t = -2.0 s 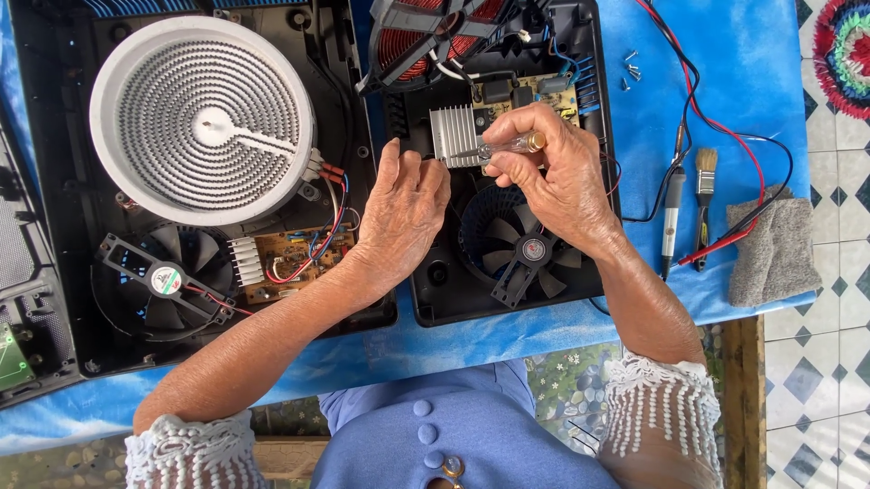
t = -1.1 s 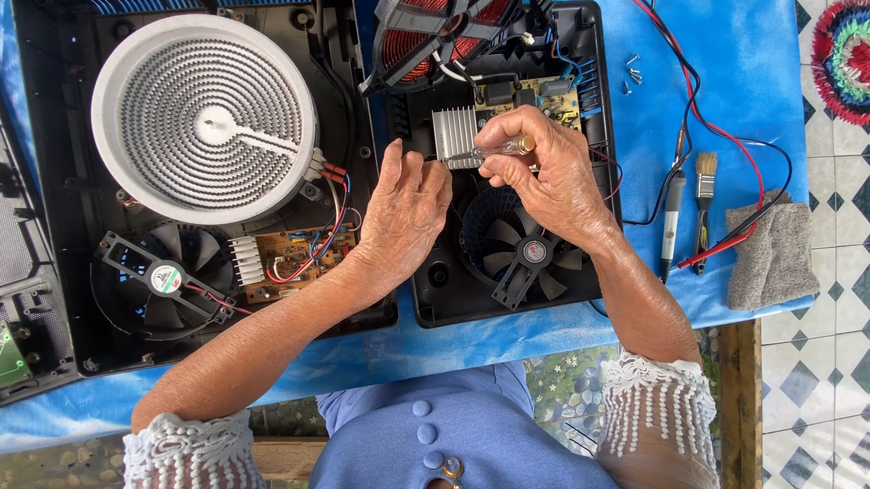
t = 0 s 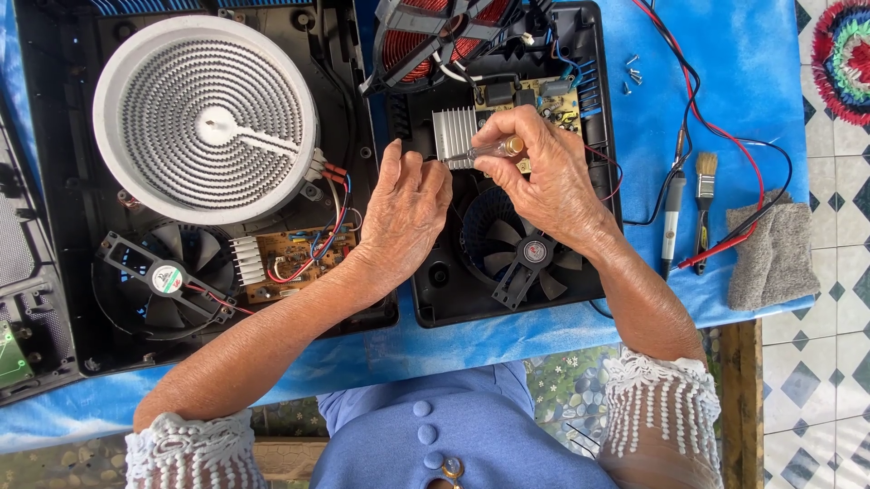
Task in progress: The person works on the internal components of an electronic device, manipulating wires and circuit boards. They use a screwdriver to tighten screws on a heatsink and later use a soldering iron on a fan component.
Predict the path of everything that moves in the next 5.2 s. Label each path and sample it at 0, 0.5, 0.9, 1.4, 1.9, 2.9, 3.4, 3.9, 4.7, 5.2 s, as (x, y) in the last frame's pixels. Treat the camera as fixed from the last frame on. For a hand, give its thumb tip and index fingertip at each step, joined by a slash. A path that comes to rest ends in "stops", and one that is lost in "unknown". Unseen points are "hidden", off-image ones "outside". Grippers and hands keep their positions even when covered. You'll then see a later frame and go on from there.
clear screwdriver with gold cap: (487, 151) (475, 153) (475, 141) (481, 140) (473, 132) (475, 123) (479, 129) (480, 143) (477, 142) (467, 146)
right hand: (474, 155)/(484, 133) (460, 154)/(473, 138) (453, 144)/(465, 122) (464, 150)/(472, 129) (452, 143)/(463, 113) (456, 133)/(475, 107) (460, 130)/(476, 120) (463, 139)/(473, 131) (458, 138)/(473, 122) (466, 150)/(462, 135)

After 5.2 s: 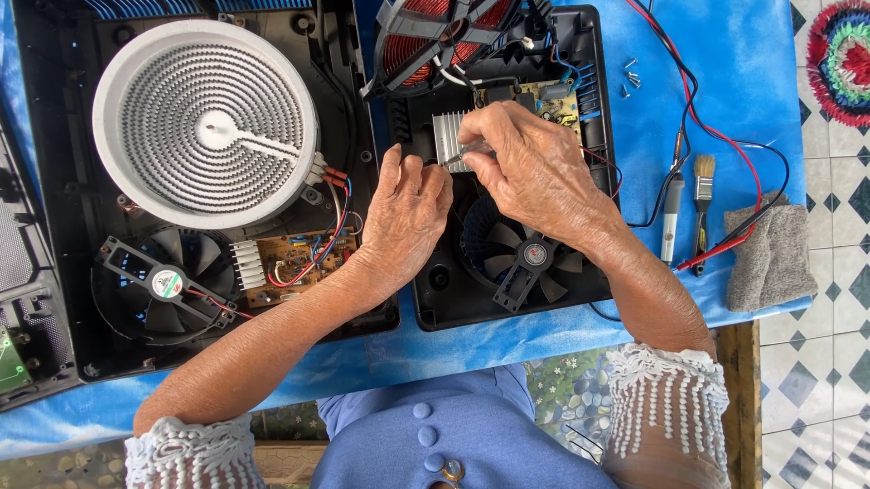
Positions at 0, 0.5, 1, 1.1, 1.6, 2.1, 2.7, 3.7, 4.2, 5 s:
clear screwdriver with gold cap: (469, 149) (460, 153) (452, 154) (451, 153) (449, 153) (449, 155) (446, 152) (450, 146) stops
right hand: (468, 153)/(464, 138) (461, 161)/(456, 146) (451, 163)/(443, 145) (448, 160)/(444, 140) (442, 159)/(438, 146) (442, 161)/(434, 147) (434, 160)/(428, 141) (433, 150)/(440, 126) (434, 149)/(438, 130) (436, 153)/(449, 137)

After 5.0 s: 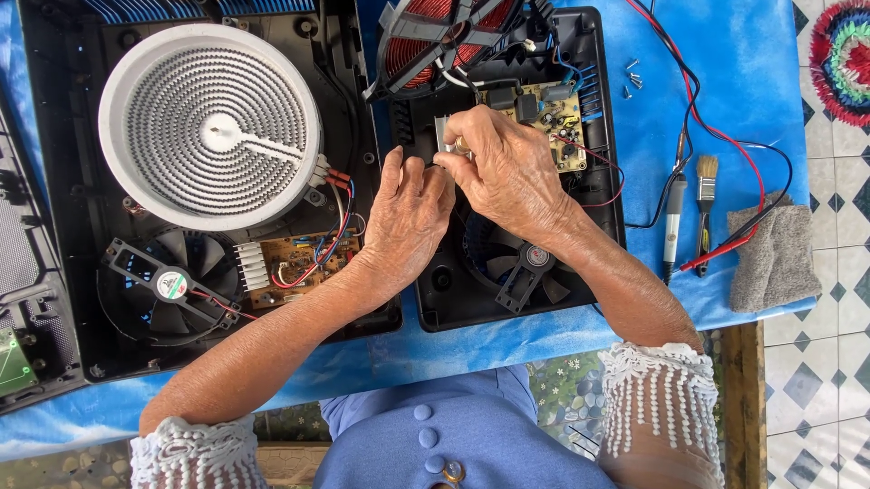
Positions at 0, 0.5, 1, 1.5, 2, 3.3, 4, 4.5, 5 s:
clear screwdriver with gold cap: (455, 147) (455, 142) (451, 144) (475, 143) (462, 143) (472, 135) (477, 128) (478, 124) (508, 116)
left hand: (424, 211)/(443, 179) (424, 212)/(441, 182) (425, 197)/(441, 174) (424, 194)/(440, 176) (425, 211)/(442, 182) (438, 191)/(444, 177) (457, 163)/(451, 155) (471, 144)/(462, 143) (440, 161)/(451, 150)
right hand: (439, 156)/(451, 140) (438, 156)/(444, 141) (447, 149)/(429, 128) (457, 142)/(475, 137) (445, 147)/(455, 132) (455, 132)/(457, 131) (453, 124)/(475, 121) (465, 131)/(464, 122) (505, 100)/(507, 98)

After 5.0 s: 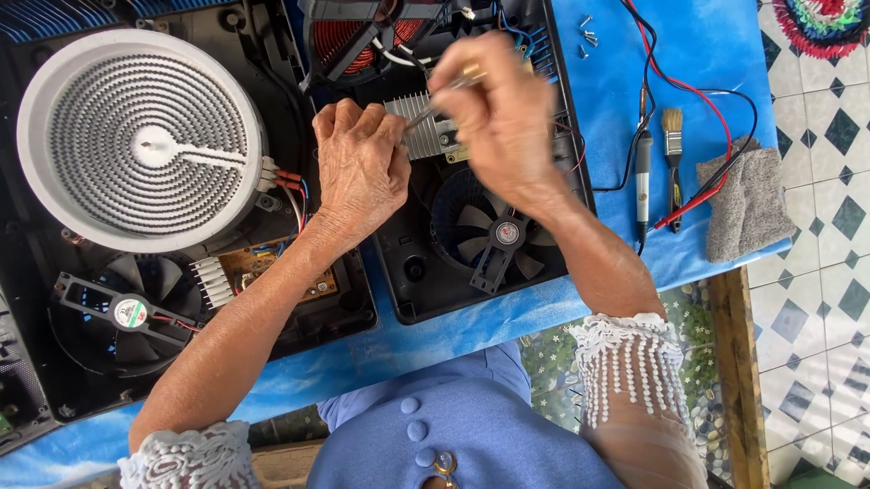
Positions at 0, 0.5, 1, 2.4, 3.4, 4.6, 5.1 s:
clear screwdriver with gold cap: (446, 92) (670, 192) (618, 155) (584, 160) (585, 156) (538, 207) (502, 207)
black cooling fan with bracket: (507, 232) (507, 232) (507, 232) (506, 228) (443, 188) (411, 193) (403, 188)
left hand: (391, 148)/(400, 134) (396, 137)/(417, 123) (397, 293)/(389, 259) (508, 292)/(497, 276) (369, 173)/(393, 188) (394, 189)/(342, 123) (401, 200)/(382, 155)
right hand: (439, 75)/(442, 72) (692, 205)/(699, 172) (589, 149)/(594, 149) (558, 145)/(564, 168) (554, 153)/(546, 145) (504, 184)/(487, 183) (466, 180)/(469, 179)

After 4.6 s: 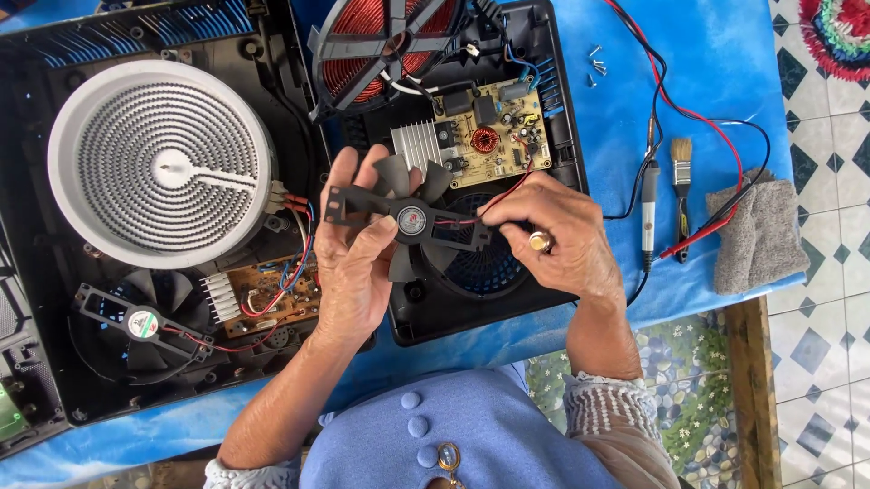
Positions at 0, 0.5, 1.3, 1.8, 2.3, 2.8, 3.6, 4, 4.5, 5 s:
clear screwdriver with gold cap: (536, 239) (502, 235) (497, 228) (491, 228) (497, 218) (500, 223) (617, 158) (607, 150) stops
black cooling fan with bracket: (412, 220) (406, 213) (412, 213) (418, 219) (436, 229) (412, 218) stops
grey and white soldering iron: (648, 196) (648, 196) (648, 196) (648, 196) (648, 196) (648, 196) (648, 196) (648, 196) (670, 188) (715, 184)
left hand: (393, 218)/(347, 153) (400, 228)/(385, 183) (412, 219)/(393, 179) (416, 228)/(390, 188) (442, 243)/(408, 200) (403, 227)/(385, 200) (394, 236)/(381, 199) stops
right hand: (501, 217)/(483, 216) (465, 210)/(467, 210) (473, 207)/(474, 209) (461, 215)/(465, 207) (458, 212)/(470, 201) (469, 218)/(480, 185) (606, 162)/(609, 167) (638, 169)/(635, 156) (643, 202)/(662, 195) (693, 205)/(703, 194)

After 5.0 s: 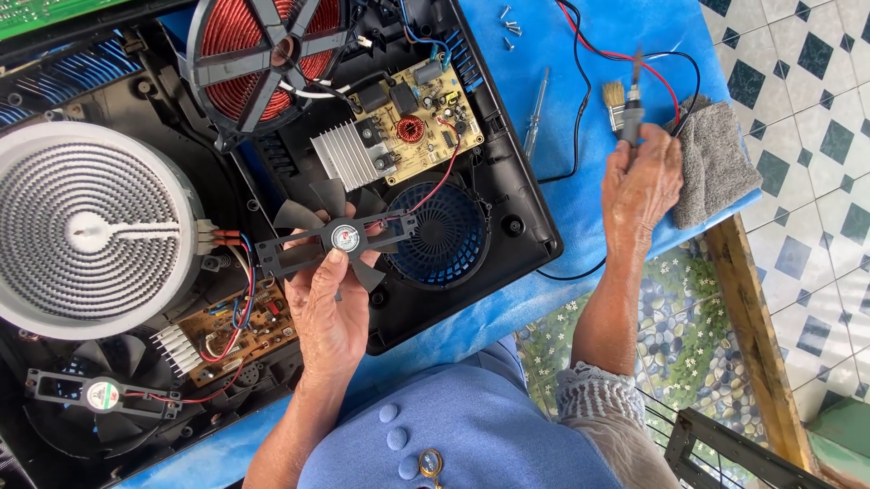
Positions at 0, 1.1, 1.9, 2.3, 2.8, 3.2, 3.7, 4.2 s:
black cooling fan with bracket: (344, 238) (354, 240) (358, 247) (362, 253) (370, 255) stops
grey and white soldering iron: (632, 129) (701, 170) (676, 188) (539, 238) (510, 243) (502, 250) (509, 262) (516, 255)
left hand: (337, 253)/(313, 221) (348, 257)/(325, 226) (341, 259)/(326, 237) (319, 257)/(328, 232) (327, 264)/(338, 236) (337, 266)/(341, 234) (321, 262)/(340, 235) (342, 265)/(342, 236)
right hand: (634, 148)/(640, 135) (727, 208)/(717, 167) (752, 216)/(673, 153) (536, 258)/(520, 224) (499, 259)/(487, 226) (503, 273)/(480, 238) (497, 279)/(486, 253) (506, 267)/(499, 246)

